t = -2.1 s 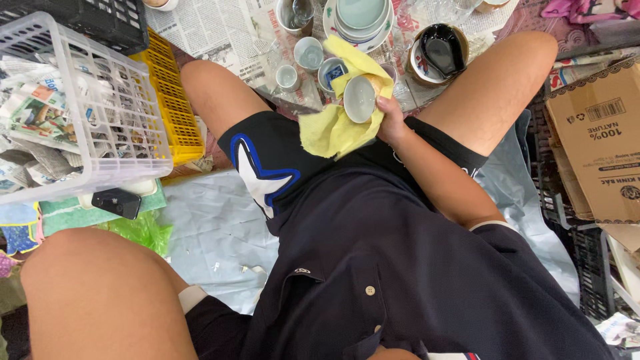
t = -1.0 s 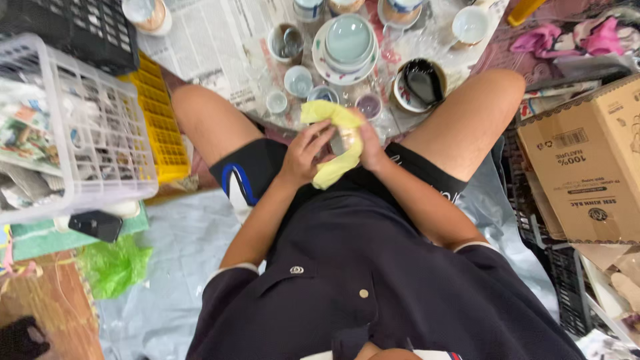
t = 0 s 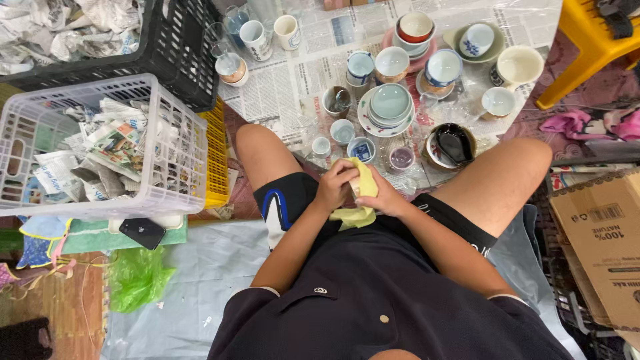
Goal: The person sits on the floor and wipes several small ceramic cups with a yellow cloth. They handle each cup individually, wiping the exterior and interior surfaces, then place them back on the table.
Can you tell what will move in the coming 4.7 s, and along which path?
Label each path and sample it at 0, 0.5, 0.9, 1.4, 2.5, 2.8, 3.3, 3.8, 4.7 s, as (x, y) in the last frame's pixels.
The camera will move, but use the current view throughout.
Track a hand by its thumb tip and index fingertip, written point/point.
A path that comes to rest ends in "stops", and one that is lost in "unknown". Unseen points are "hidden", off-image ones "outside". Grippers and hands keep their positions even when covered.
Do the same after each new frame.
yellow cloth: (362, 192) (367, 178) (377, 174) (376, 165) (361, 170) (342, 182) (353, 180) stops
tan patterned cup with white interior: (356, 184) (376, 179) (376, 174) (372, 176) (356, 186) hidden hidden hidden hidden
left hand: (354, 181)/(358, 170) (361, 182)/(359, 166) (369, 193)/(368, 176) (365, 190)/(367, 179) (352, 195)/(355, 178) (323, 168)/(341, 158) (346, 176)/(353, 157) (347, 179)/(351, 157) (338, 172)/(356, 166)
right hand: (359, 201)/(357, 168) (392, 178)/(370, 157) (395, 172)/(375, 158) (393, 163)/(380, 159) (378, 198)/(373, 157) (355, 201)/(355, 177) (357, 197)/(364, 183) (360, 195)/(361, 184) (357, 199)/(356, 186)

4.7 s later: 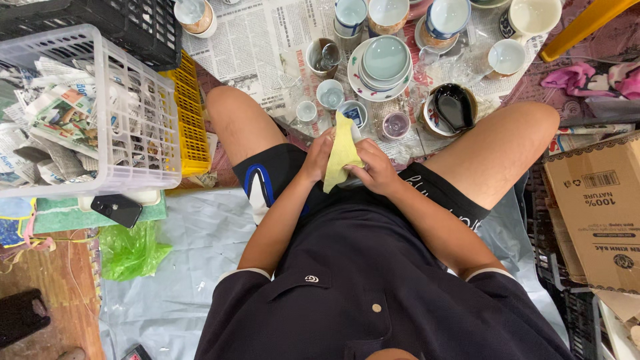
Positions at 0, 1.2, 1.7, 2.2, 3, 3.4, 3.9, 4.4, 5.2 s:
yellow cloth: (342, 152) (354, 143) (351, 145) (356, 140) (351, 142) (356, 144) (352, 146) (348, 156) (342, 162)
tan patterned cup with white interior: hidden (340, 138) (341, 140) (345, 132) (343, 134) (344, 136) (342, 136) (335, 149) (345, 160)
left hand: (326, 139)/(346, 130) (327, 137)/(346, 131) (340, 147)/(347, 132) (347, 149)/(340, 114) (341, 148)/(345, 129) (346, 157)/(343, 119) (339, 148)/(347, 133) (333, 160)/(348, 137) (333, 164)/(359, 164)
right hand: (346, 169)/(346, 155) (362, 152)/(357, 148) (357, 157)/(356, 154) (361, 150)/(358, 145) (357, 159)/(359, 154) (360, 158)/(358, 149) (358, 160)/(356, 153) (365, 159)/(355, 148) (369, 141)/(366, 129)

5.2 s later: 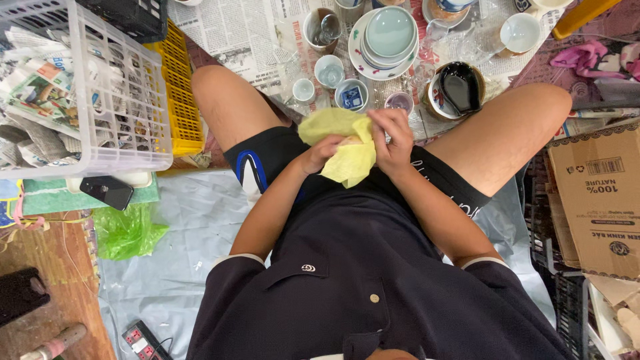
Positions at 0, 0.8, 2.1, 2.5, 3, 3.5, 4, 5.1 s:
yellow cloth: (345, 146) (333, 126) (349, 123) (332, 130) (356, 141) (360, 143) (360, 147) (363, 154)
tan patterned cup with white interior: (348, 143) (350, 132) (345, 138) (340, 149) (350, 155) stops
left hand: (336, 148)/(362, 147) (344, 143)/(353, 121) (344, 160)/(345, 116) (333, 130)/(345, 123) (355, 167)/(358, 126) (348, 151)/(352, 121) (354, 160)/(357, 127) (352, 168)/(360, 129)
right hand: (374, 123)/(372, 111) (374, 140)/(375, 134) (347, 158)/(346, 143) (343, 162)/(341, 148) (343, 177)/(339, 145) (344, 172)/(341, 145) (346, 174)/(339, 149) (346, 177)/(342, 146)

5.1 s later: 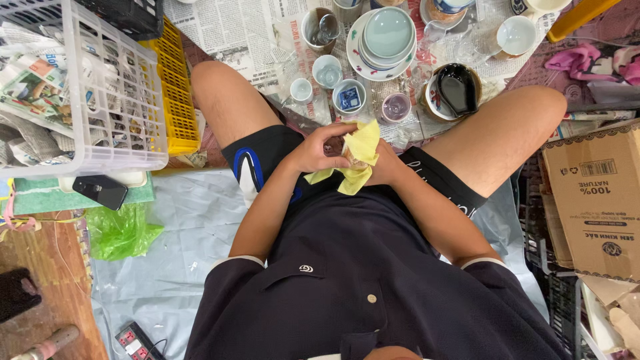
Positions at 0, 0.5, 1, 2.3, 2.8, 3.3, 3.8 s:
yellow cloth: (360, 152) (355, 157) (355, 165) (349, 162) (360, 136) (342, 149) (349, 148)
tan patterned cup with white interior: (351, 154) (362, 147) (361, 153) (356, 153) (347, 154) (339, 155) (351, 140)
left hand: (350, 166)/(357, 127) (305, 323)/(316, 320) (276, 344)/(318, 343) outside/(306, 348) (353, 225)/(371, 218) (331, 128)/(343, 139) (335, 137)/(339, 138)
right hand: (343, 176)/(339, 144) (341, 172)/(345, 134) (341, 180)/(342, 146) (339, 180)/(344, 137) (342, 162)/(339, 137) (337, 174)/(327, 159) (339, 166)/(337, 148)

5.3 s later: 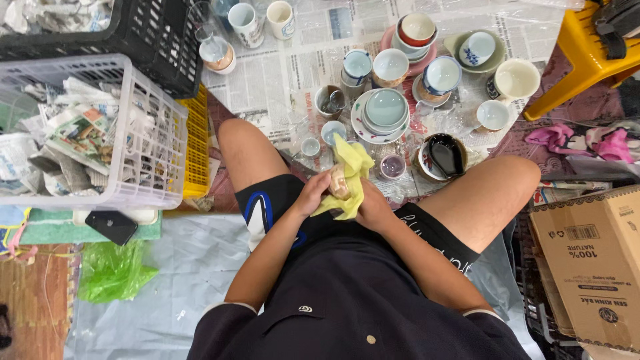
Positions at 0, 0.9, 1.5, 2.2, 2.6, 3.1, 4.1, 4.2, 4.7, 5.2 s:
yellow cloth: (350, 180) (350, 193) (355, 188) (349, 187) (353, 186) (342, 192) (321, 196) (318, 200) (326, 209) (336, 192)
left hand: (327, 177)/(342, 173) (327, 187)/(340, 173) (338, 196)/(339, 170) (326, 187)/(341, 184) (339, 203)/(340, 168) (337, 197)/(337, 167) (343, 204)/(345, 183) (343, 205)/(346, 183) (345, 209)/(350, 188) (344, 206)/(342, 175)
right hand: (339, 206)/(338, 188) (346, 211)/(347, 193) (350, 211)/(351, 192) (348, 212)/(347, 198) (348, 213)/(350, 196) (355, 217)/(352, 188) (333, 223)/(340, 191) (329, 226)/(335, 196) (341, 219)/(340, 196) (357, 203)/(356, 169)

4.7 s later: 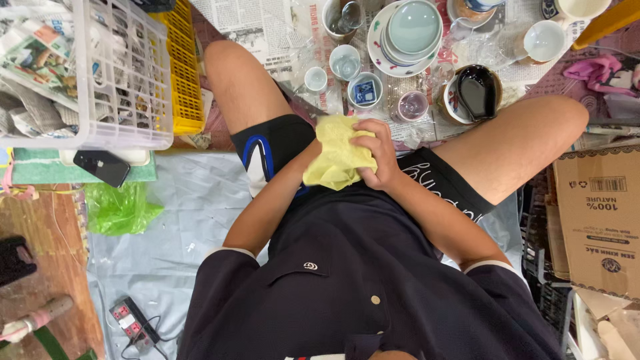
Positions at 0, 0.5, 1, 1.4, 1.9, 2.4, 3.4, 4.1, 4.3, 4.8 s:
yellow cloth: (338, 152) (351, 134) (373, 88) (375, 88) (381, 65) (387, 50) (387, 69) (403, 80) (370, 86) (367, 113)
white cup with blue stripes: outside outside outside outside outside outside outside (361, 105) (350, 105) (365, 110)
left hand: (358, 150)/(364, 126) (358, 149)/(358, 111) (377, 90)/(394, 32) outside outside outside outside (353, 101)/(364, 66) (346, 86)/(356, 74) (351, 90)/(366, 89)
right hand: (355, 164)/(355, 138) (376, 149)/(377, 105) (400, 97)/(400, 87) (426, 65)/(412, 67) (419, 50)/(403, 37) (418, 49)/(403, 32) (418, 54)/(402, 37) (428, 61)/(414, 42) (369, 133)/(357, 90) (368, 144)/(363, 125)

